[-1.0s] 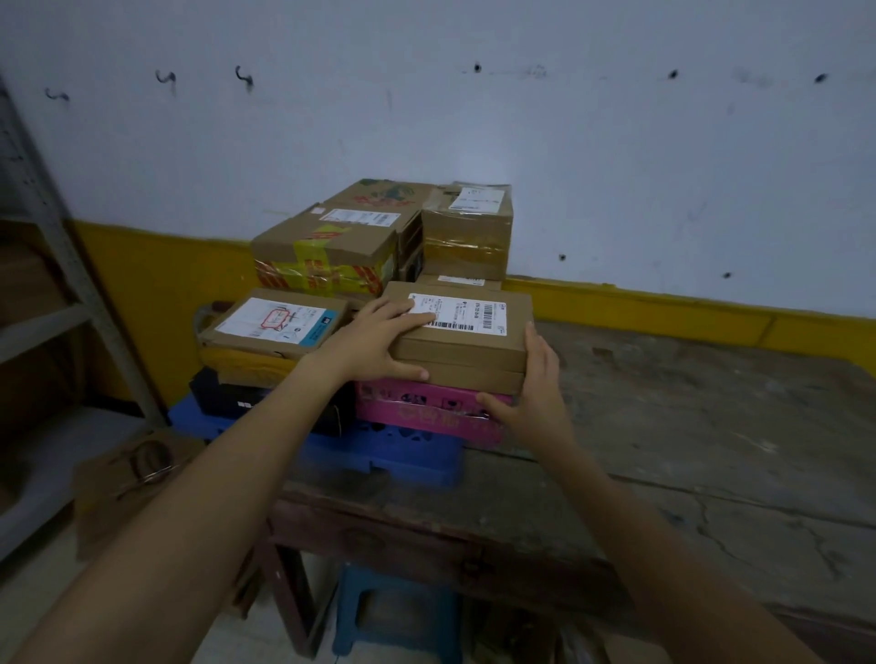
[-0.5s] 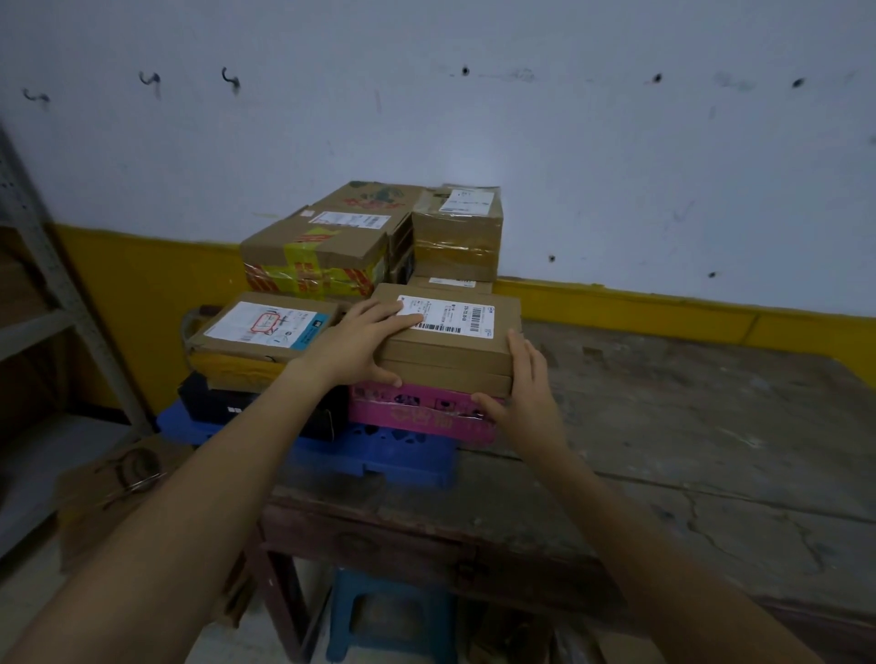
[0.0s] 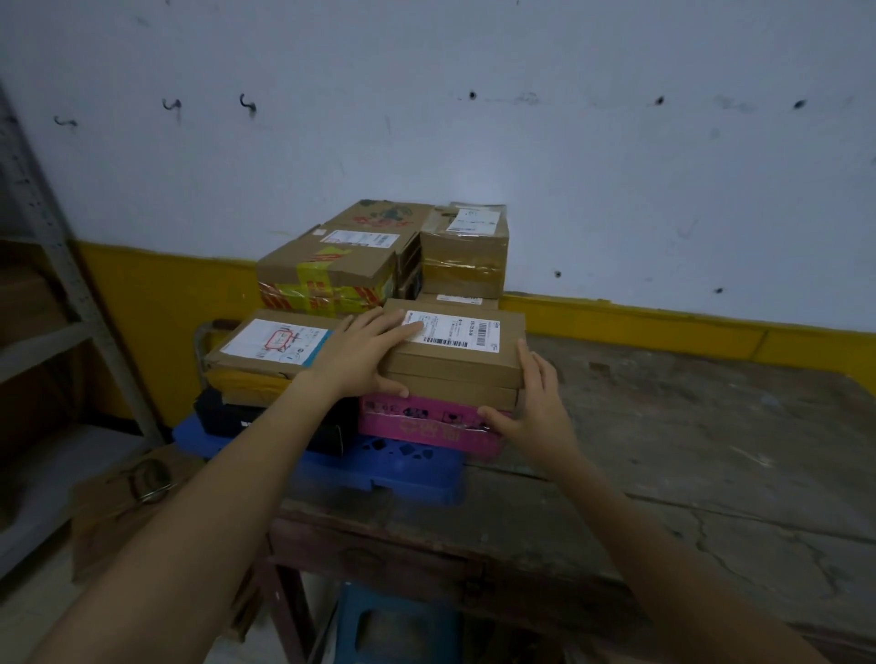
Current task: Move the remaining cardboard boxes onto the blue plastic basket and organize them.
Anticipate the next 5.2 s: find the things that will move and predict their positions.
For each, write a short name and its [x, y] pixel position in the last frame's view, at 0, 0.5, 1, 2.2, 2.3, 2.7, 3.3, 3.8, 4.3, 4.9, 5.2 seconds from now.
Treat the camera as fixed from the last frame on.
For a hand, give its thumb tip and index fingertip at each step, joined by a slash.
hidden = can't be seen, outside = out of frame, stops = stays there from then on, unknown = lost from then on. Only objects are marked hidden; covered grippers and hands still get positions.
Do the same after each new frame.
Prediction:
small yellow-taped box with white and blue label: [274, 356] [274, 356] [280, 360] [300, 364] [303, 365] [311, 363] [319, 368] stops
left hand: [409, 390]/[419, 317] [328, 407]/[322, 323] [273, 406]/[275, 324] [263, 432]/[260, 340] [264, 431]/[262, 341] [269, 412]/[263, 329] [337, 389]/[346, 346] [335, 367]/[342, 323] [362, 270]/[366, 234] [398, 235]/[395, 244] [405, 233]/[398, 244]
right hand: [476, 406]/[521, 336] [478, 408]/[531, 333] [312, 434]/[351, 354] [314, 421]/[331, 359] [312, 421]/[329, 358] [314, 413]/[340, 345] [392, 383]/[431, 335] [393, 360]/[438, 315] [442, 259]/[478, 219] [447, 246]/[467, 215] [439, 246]/[460, 221]

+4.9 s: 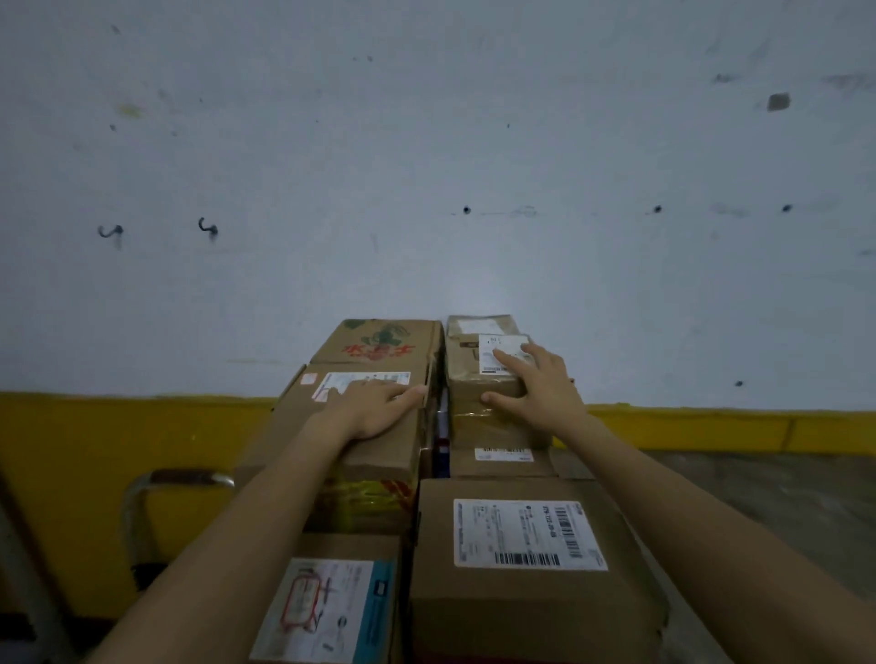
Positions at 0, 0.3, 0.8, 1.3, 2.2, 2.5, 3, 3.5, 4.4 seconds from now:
left hand: [422, 385]/[409, 387] [430, 381]/[411, 386] [425, 375]/[419, 381] [398, 356]/[400, 350] [388, 365]/[381, 350] [389, 365]/[383, 349] [385, 351]/[386, 331] [387, 409]/[396, 363] [401, 537]/[393, 435]
right hand: [483, 391]/[497, 347] [472, 390]/[488, 353] [478, 376]/[499, 340] [483, 353]/[499, 324] [447, 329]/[468, 333] [444, 328]/[468, 336] [447, 330]/[456, 304] [437, 404]/[454, 355] [429, 590]/[433, 503]

